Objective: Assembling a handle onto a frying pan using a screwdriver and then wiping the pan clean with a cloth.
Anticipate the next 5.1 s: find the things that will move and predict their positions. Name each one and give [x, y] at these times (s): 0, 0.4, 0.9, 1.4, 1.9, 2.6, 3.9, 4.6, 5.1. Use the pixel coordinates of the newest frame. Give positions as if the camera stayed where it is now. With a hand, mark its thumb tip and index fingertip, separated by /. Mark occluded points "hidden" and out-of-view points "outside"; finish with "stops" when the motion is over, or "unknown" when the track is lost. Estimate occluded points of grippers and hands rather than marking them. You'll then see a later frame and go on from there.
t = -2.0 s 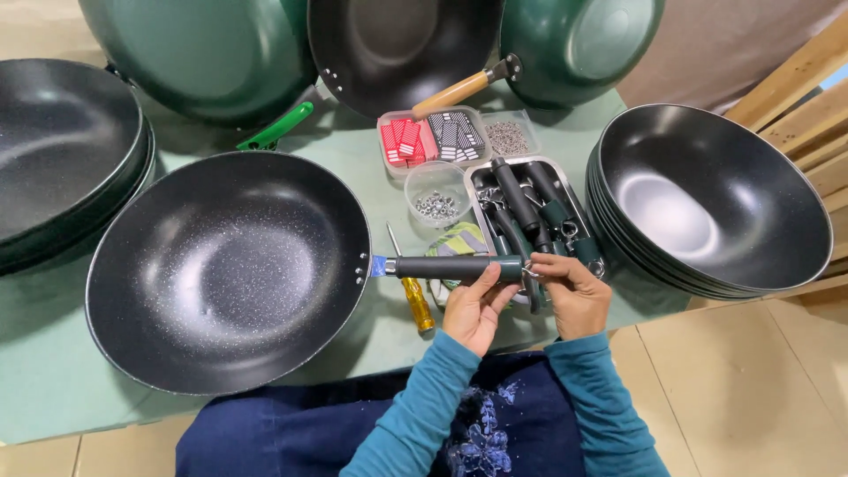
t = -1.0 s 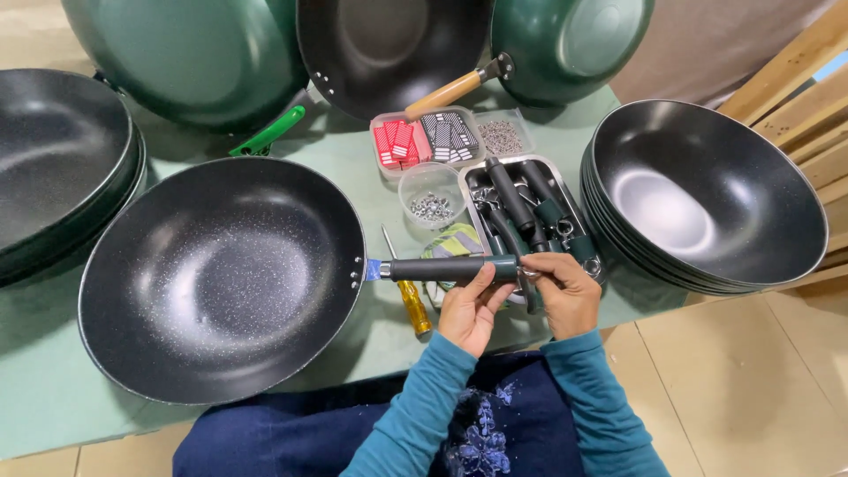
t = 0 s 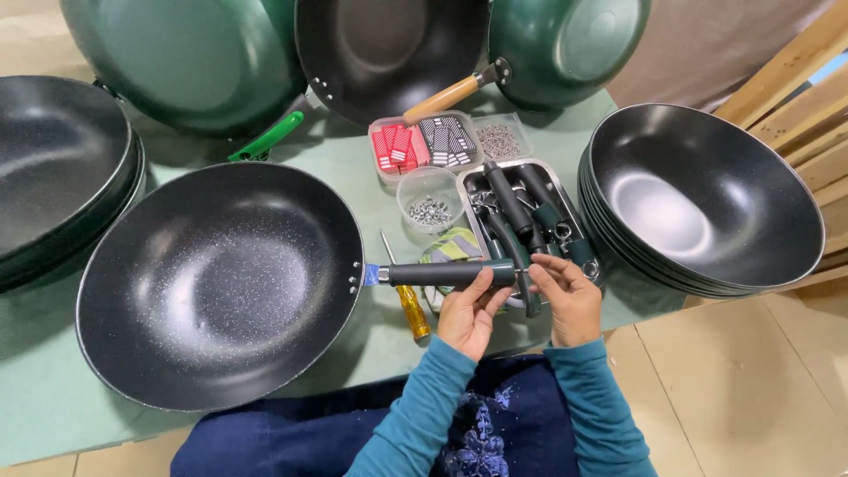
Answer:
left hand: [490, 268]/[490, 267] [489, 268]/[489, 268] [489, 266]/[489, 266] [489, 268]/[488, 268] [492, 267]/[489, 266] [489, 266]/[489, 264] [391, 266]/[397, 259] [390, 264]/[396, 256] [384, 262]/[391, 254]
right hand: [531, 268]/[537, 256] [527, 275]/[539, 246] [528, 275]/[524, 267] [521, 273]/[526, 267] [533, 275]/[532, 252] [527, 271]/[538, 258] [542, 274]/[545, 256] [531, 263]/[532, 259] [520, 267]/[517, 243]

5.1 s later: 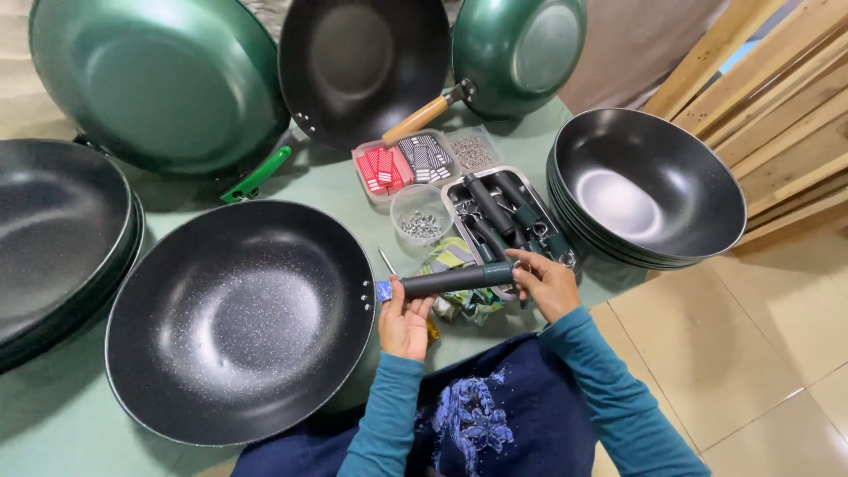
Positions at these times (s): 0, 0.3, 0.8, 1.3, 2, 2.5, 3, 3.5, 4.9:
right hand: [516, 272]/[510, 251] [517, 274]/[508, 248] [512, 269]/[505, 262] [513, 267]/[507, 258] [508, 267]/[511, 256] [517, 271]/[505, 250] [514, 259]/[506, 258] [516, 272]/[508, 249] [505, 258]/[506, 257]

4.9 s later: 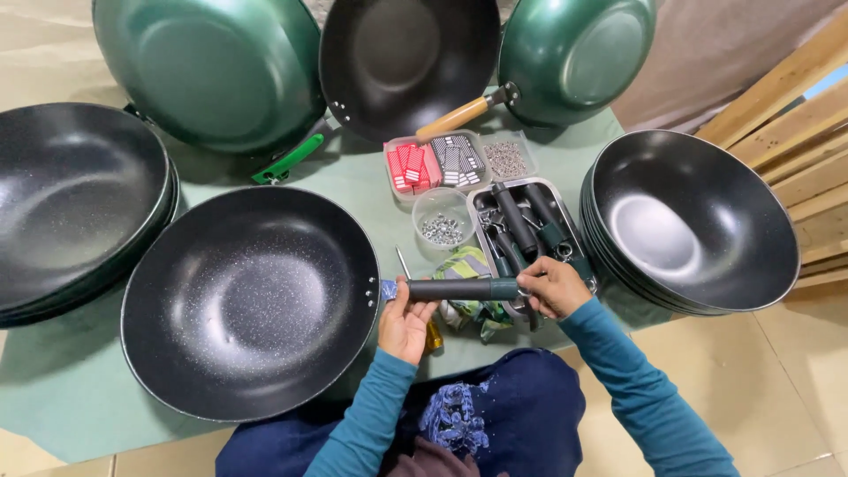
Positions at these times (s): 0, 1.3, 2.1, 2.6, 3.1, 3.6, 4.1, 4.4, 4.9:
left hand: [401, 284]/[406, 275] [400, 282]/[406, 276] [400, 284]/[405, 275] [398, 283]/[404, 274] [428, 286]/[431, 287] [499, 279]/[496, 285] stops
right hand: [520, 279]/[522, 277] [522, 292]/[516, 280] [520, 299]/[518, 277] [519, 285]/[521, 287] [518, 282]/[522, 293] [519, 285]/[518, 276] [527, 281]/[518, 273] [520, 297]/[518, 274] [523, 284]/[522, 279]

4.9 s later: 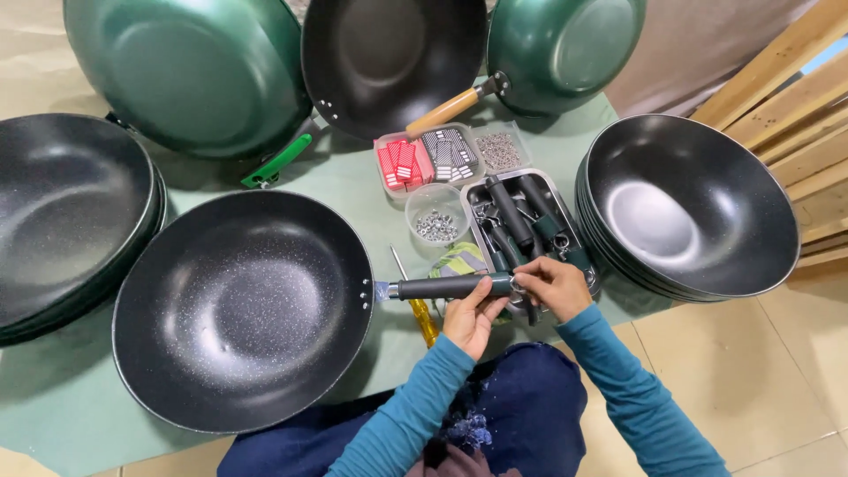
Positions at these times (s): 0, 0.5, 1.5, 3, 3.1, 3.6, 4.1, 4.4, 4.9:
left hand: [492, 276]/[489, 281] [491, 277]/[488, 282] [490, 278]/[487, 280] [490, 278]/[487, 277] [490, 277]/[487, 277] [487, 278]/[485, 274] [487, 278]/[484, 273] [487, 277]/[484, 273] [467, 271]/[474, 270]
right hand: [518, 279]/[518, 273] [519, 270]/[513, 258] [514, 293]/[515, 273] [513, 280]/[510, 270] [513, 279]/[513, 274] [514, 296]/[510, 278] [512, 288]/[511, 284] stops

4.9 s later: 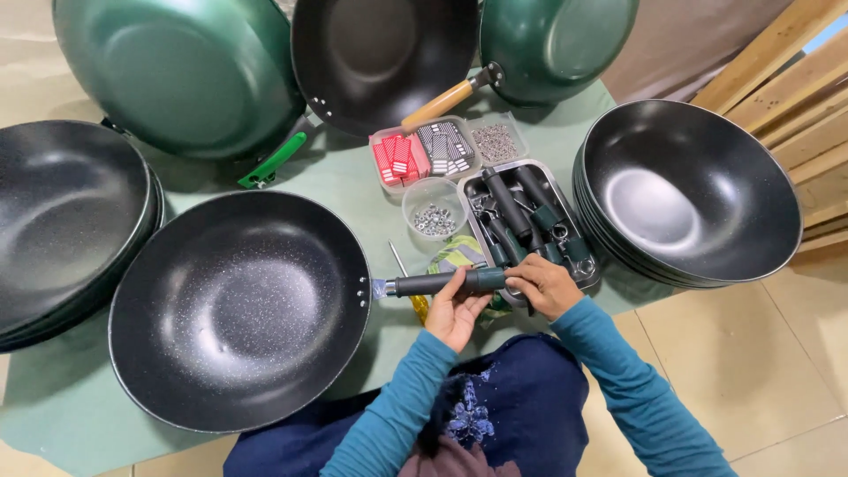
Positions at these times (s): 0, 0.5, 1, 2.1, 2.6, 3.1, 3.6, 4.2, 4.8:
black speckled frying pan with black and green handle: [240, 310] [242, 311] [249, 307] [252, 307] [249, 308] [224, 305] stops
left hand: [463, 267]/[470, 265] [464, 269]/[466, 266] [380, 272]/[397, 267] [375, 278]/[389, 267] [429, 281]/[446, 283] [461, 248]/[465, 236] [435, 169]/[437, 167] [435, 159]/[427, 158] [436, 162]/[425, 156]
right hand: [509, 278]/[505, 273] [508, 274]/[505, 273] [510, 271]/[506, 268] [510, 270]/[506, 268] [511, 267]/[507, 263] [485, 251]/[483, 247] [461, 162]/[461, 161] [439, 159]/[442, 148] [457, 154]/[441, 148]

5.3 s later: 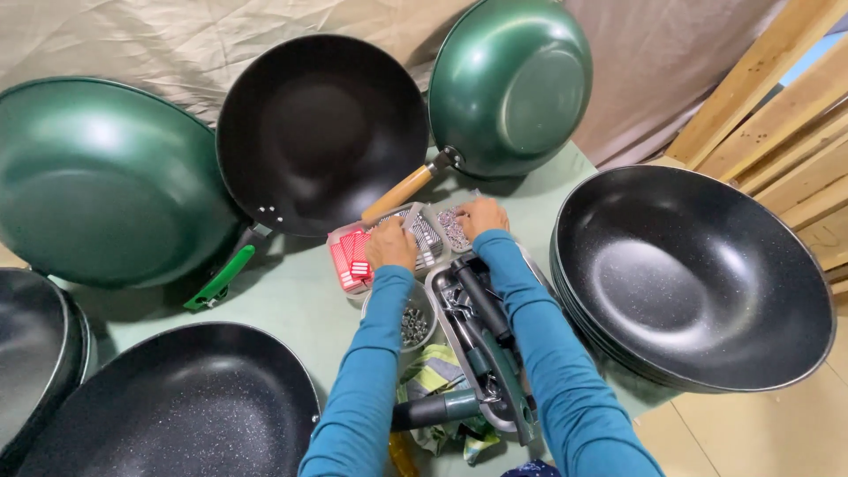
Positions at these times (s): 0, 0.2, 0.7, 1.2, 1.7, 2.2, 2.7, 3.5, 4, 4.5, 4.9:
black patterned tag with white back: [411, 219] [433, 226] [438, 224] [438, 252] [419, 420] outside outside outside outside outside outside
small silver ball chain: hidden hidden hidden [459, 249] [433, 401] outside outside outside outside outside outside
left hand: [405, 234]/[403, 225] [438, 234]/[433, 231] [439, 240]/[433, 226] [434, 265]/[430, 247] [415, 443]/[408, 395] outside/[410, 461] outside outside outside outside/[446, 467] outside
right hand: [459, 217]/[457, 214] [461, 230]/[459, 228] [464, 214]/[464, 213] [453, 239]/[452, 233] [436, 398]/[428, 381] outside/[422, 475] outside outside outside outside outside

